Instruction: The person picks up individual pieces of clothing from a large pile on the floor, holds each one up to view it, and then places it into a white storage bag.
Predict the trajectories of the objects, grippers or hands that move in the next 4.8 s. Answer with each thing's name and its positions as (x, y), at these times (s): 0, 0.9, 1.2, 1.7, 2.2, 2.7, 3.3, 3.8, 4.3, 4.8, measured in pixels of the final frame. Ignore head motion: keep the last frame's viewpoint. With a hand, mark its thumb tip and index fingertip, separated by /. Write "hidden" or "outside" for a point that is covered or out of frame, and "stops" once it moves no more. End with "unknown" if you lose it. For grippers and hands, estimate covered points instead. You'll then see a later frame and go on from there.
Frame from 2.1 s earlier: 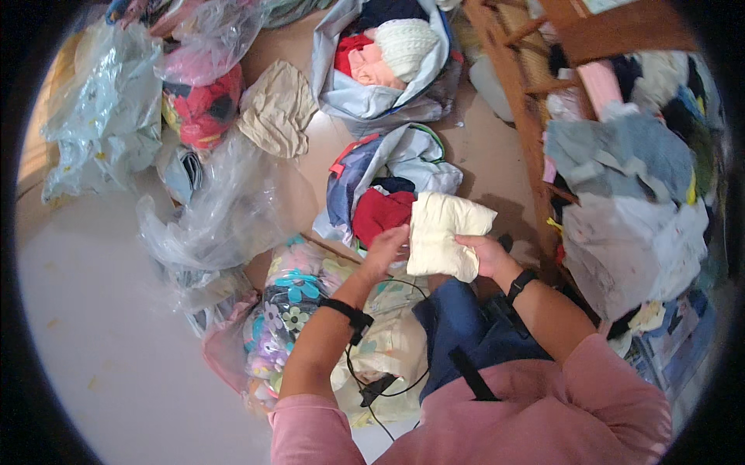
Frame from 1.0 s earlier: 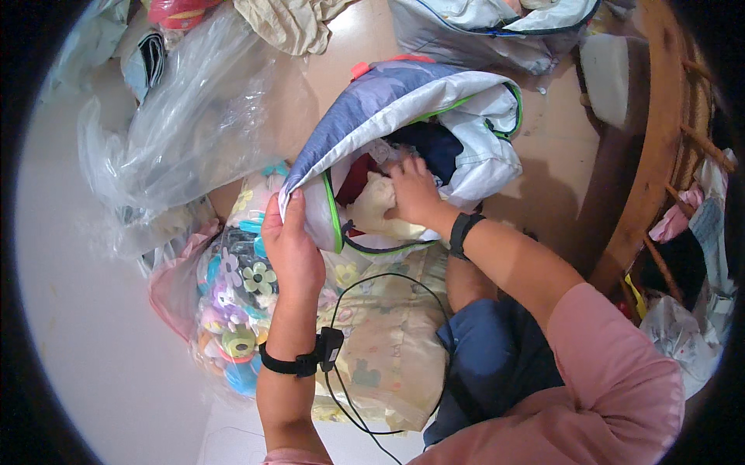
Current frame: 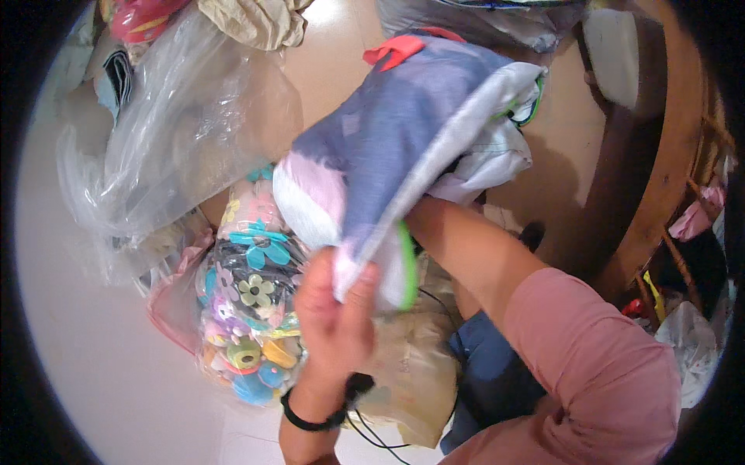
blue and white storage bag with green zipper: (402, 151) (423, 147) (446, 157) stops
long black garment: hidden hidden (629, 398) (629, 398) (629, 398) (629, 398) (629, 398) (637, 446) hidden hidden
left hand: (369, 262)/(363, 246) (285, 237)/(280, 218) outside unknown
right hand: (357, 166)/(378, 133) (443, 292)/(441, 240) outside (619, 417)/(627, 405) (569, 397)/(575, 385) (653, 361)/(648, 353) unknown

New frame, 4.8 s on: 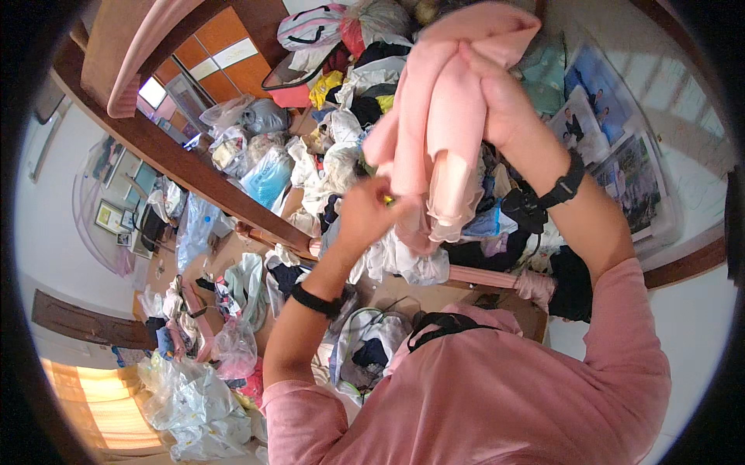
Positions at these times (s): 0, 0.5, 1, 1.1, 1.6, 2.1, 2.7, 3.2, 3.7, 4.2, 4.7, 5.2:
pink sweatshirt with black lettering: (440, 128) (410, 127) (349, 217) (340, 228) (314, 211) (326, 176) (299, 219) (348, 218) (442, 317) (451, 339) (427, 312) (424, 344)
left hand: (413, 200)/(392, 184) (258, 87)/(269, 66) (284, 121)/(306, 93) (263, 136)/(280, 104) (174, 196)/(156, 159) (182, 129)/(195, 128) (276, 155)/(278, 103) (323, 228)/(319, 199) (476, 418)/(490, 384) (435, 390)/(433, 324) (403, 323)/(409, 320) (404, 356)/(410, 361)
right hand: (461, 48)/(441, 51) (541, 114)/(514, 114) (418, 196)/(409, 146) (399, 229)/(362, 181) (431, 76)/(394, 53) (441, 55)/(414, 34) (270, 65)/(260, 74) (374, 157)/(344, 128) (477, 267)/(451, 249) (473, 354)/(451, 345) (474, 285)/(463, 279) (425, 330)/(427, 328)

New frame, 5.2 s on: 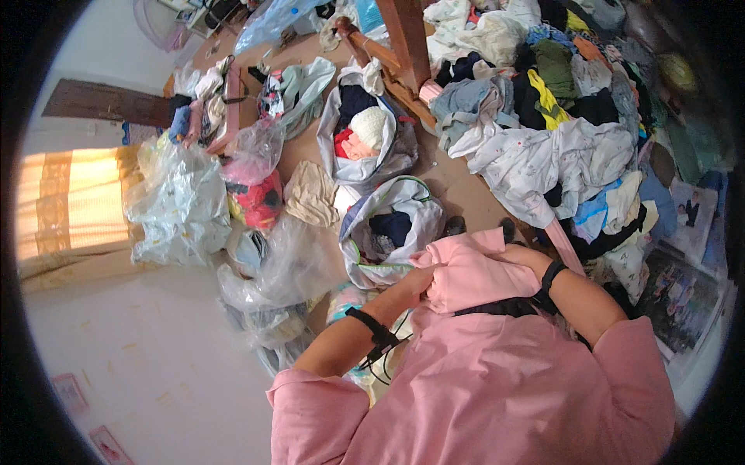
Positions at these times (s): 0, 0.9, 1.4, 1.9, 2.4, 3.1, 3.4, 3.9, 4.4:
pink sweatshirt with black lettering: (475, 273) (453, 312) (345, 264) (321, 145) (368, 125) (353, 151) (335, 143) (336, 133) (336, 133)
gray and white storage bag with blue zipper: (363, 131) (363, 131) (363, 131) (363, 131) (371, 136) (339, 128) (343, 138) (358, 131) (358, 131)
left hand: (446, 269)/(446, 277) (434, 313)/(421, 286) (372, 287)/(358, 259) (311, 193)/(318, 196) (334, 169)/(330, 170) (290, 136)/(286, 138) (291, 142)/(287, 144) (300, 153)/(292, 155) (274, 239)/(268, 237)
right hand: (485, 258)/(483, 255) (466, 288)/(443, 298) (345, 248)/(335, 249) (347, 136)/(346, 138) (380, 119)/(383, 121) (358, 131)/(357, 126) (338, 127)/(345, 120) (349, 165)/(347, 165) (416, 185)/(411, 187)

